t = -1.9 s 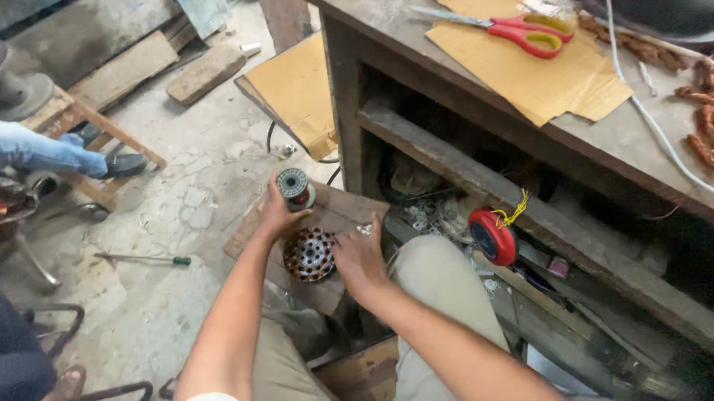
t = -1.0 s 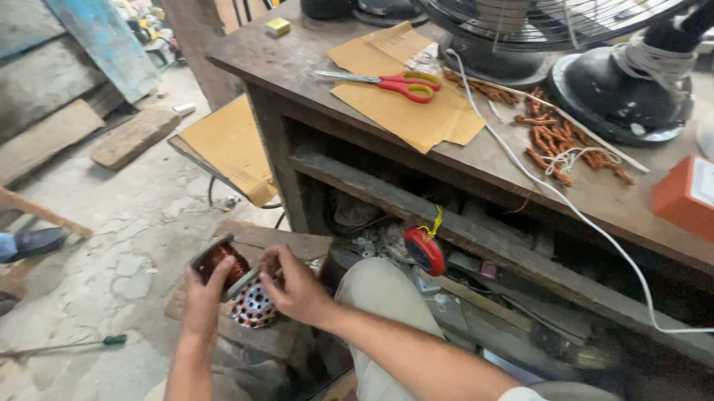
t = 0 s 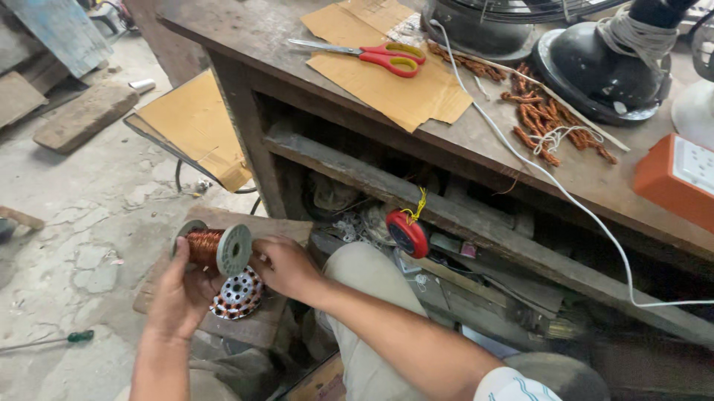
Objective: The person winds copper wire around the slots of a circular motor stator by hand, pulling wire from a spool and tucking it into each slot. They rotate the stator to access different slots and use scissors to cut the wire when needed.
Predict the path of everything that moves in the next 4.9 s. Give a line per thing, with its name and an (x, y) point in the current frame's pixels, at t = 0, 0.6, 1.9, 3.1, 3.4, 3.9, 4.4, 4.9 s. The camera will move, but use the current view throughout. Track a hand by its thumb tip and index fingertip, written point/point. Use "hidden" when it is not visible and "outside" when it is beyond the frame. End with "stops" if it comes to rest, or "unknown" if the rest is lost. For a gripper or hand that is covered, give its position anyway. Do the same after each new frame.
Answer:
grey spool of copper wire: (214, 247) (180, 248) (226, 253) (155, 241) (184, 256) (184, 246) (229, 256) (242, 261)
left hand: (184, 244)/(208, 238) (161, 245)/(150, 231) (208, 244)/(206, 228) (138, 236)/(118, 231) (170, 239)/(158, 229) (154, 235)/(162, 229) (208, 244)/(216, 230) (215, 248)/(237, 245)
right hand: (253, 263)/(249, 253) (280, 224)/(271, 230) (278, 237)/(236, 222) (286, 211)/(285, 209) (299, 195)/(299, 194) (290, 235)/(302, 192) (270, 256)/(237, 210) (263, 272)/(239, 231)

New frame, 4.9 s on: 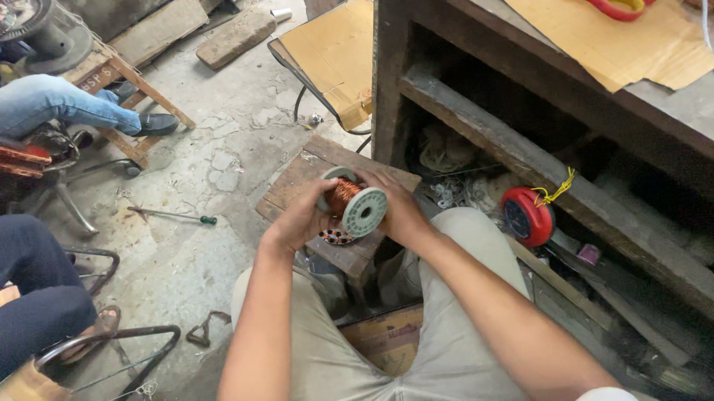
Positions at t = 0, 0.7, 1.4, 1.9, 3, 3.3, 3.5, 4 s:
grey spool of copper wire: (350, 200) (308, 169) (237, 162) (320, 159) (272, 165) (338, 177) (345, 186) (299, 170)
left hand: (329, 180)/(347, 184) (282, 160)/(291, 157) (216, 159)/(210, 163) (316, 160)/(286, 143) (246, 154)/(260, 151) (315, 168)/(325, 163) (319, 173)/(343, 176) (285, 161)/(276, 152)
right hand: (367, 217)/(355, 170) (422, 146)/(417, 153) (466, 128)/(460, 130) (352, 196)/(373, 157) (439, 154)/(440, 141) (362, 200)/(375, 142) (358, 209)/(357, 167) (381, 175)/(386, 189)

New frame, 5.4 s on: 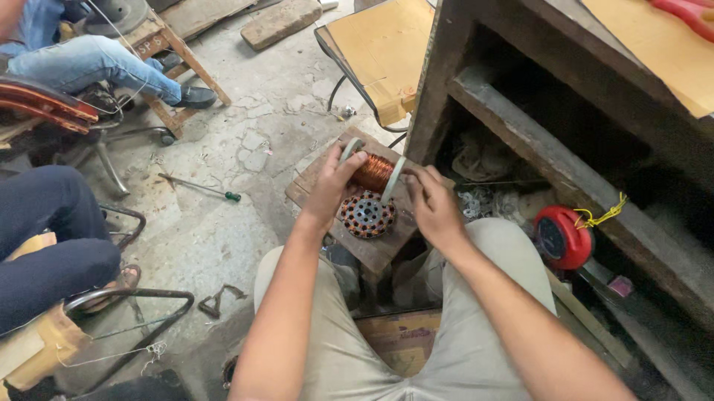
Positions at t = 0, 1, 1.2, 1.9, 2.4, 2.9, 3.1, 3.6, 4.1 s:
grey spool of copper wire: (373, 172) (365, 178) (369, 184) (318, 155) (339, 166) (364, 168) (346, 162) (350, 162) (340, 149)
left hand: (357, 154)/(360, 145) (360, 160)/(358, 148) (360, 162)/(368, 160) (302, 143)/(310, 141) (345, 160)/(321, 137) (359, 155)/(355, 137) (346, 154)/(330, 135) (359, 170)/(348, 135) (350, 162)/(337, 129)
right hand: (419, 177)/(414, 168) (431, 180)/(437, 148) (408, 195)/(417, 155) (462, 159)/(456, 177) (444, 173)/(450, 149) (403, 190)/(391, 179) (401, 191)/(392, 196) (469, 155)/(453, 156) (478, 150)/(473, 134)

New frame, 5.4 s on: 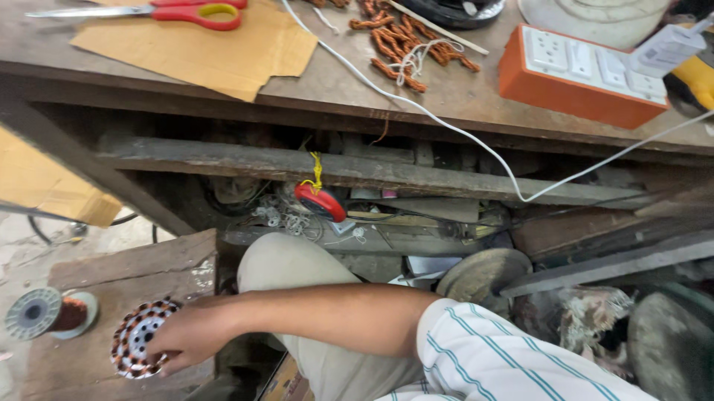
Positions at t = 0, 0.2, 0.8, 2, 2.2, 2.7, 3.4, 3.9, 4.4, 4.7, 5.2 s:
round motor stator with copper coils: (150, 339) (150, 339) (150, 339) (142, 324) (144, 322) (137, 307) (30, 318) (10, 321) (13, 314) (11, 315) (17, 311)
left hand: (336, 172)/(305, 147) (357, 171)/(328, 148) (373, 182)/(344, 159) (157, 325)/(108, 331) (155, 323)/(85, 344) (134, 315)/(112, 307) (52, 335)/(54, 323) (66, 334)/(18, 315) (68, 330)/(31, 310) (53, 336)/(24, 310) (51, 322)/(42, 307)
right hand: (164, 376)/(153, 367) (171, 373)/(162, 360) (160, 379)/(148, 361) (180, 316)/(174, 308) (190, 321)/(187, 315) (167, 322)/(173, 319) (80, 326)/(73, 334) (90, 308)/(93, 315) (94, 307)/(112, 313) (98, 304)/(103, 312) (88, 335)/(96, 337)

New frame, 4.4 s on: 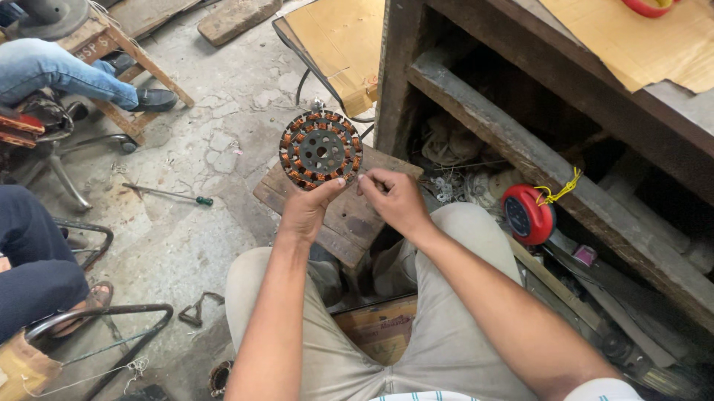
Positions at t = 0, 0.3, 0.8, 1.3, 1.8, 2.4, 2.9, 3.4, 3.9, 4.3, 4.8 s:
round motor stator with copper coils: (320, 150) (326, 151) (321, 150) (327, 150) (330, 154) (326, 152) (328, 151) (325, 154) (336, 156) (329, 150) (326, 153)
left hand: (340, 183)/(328, 155) (340, 181)/(333, 153) (336, 171)/(332, 157) (349, 175)/(342, 160) (353, 183)/(343, 160) (343, 178)/(336, 158) (347, 180)/(341, 160) (344, 181)/(336, 157) (351, 180)/(345, 163) (346, 176)/(337, 155) (345, 180)/(335, 154)
right hand: (363, 181)/(363, 192) (362, 180)/(358, 187) (347, 196)/(345, 200) (364, 186)/(356, 190) (373, 170)/(380, 180) (349, 191)/(349, 198) (364, 183)/(356, 189) (368, 176)/(368, 182) (349, 197)/(354, 209) (365, 187)/(354, 191) (374, 173)/(368, 181)

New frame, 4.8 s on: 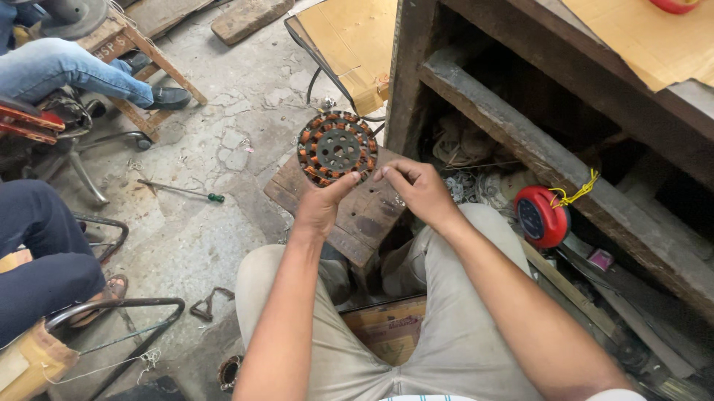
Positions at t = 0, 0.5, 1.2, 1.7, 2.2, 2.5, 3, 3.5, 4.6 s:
round motor stator with copper coils: (337, 149) (343, 150) (347, 148) (354, 149) (335, 147) (345, 149) (345, 151) (341, 149) (351, 146)
left hand: (356, 177)/(346, 151) (359, 176)/(348, 150) (362, 169)/(357, 155) (373, 182)/(371, 163) (355, 173)/(343, 148) (361, 176)/(352, 151) (361, 177)/(350, 150) (357, 172)/(349, 151) (369, 182)/(363, 153)
right hand: (385, 170)/(379, 178) (376, 182)/(375, 188) (367, 198)/(364, 203) (393, 164)/(386, 179) (381, 177)/(381, 189) (379, 178)/(379, 193) (388, 170)/(394, 189) (380, 177)/(381, 190) (392, 166)/(383, 174)

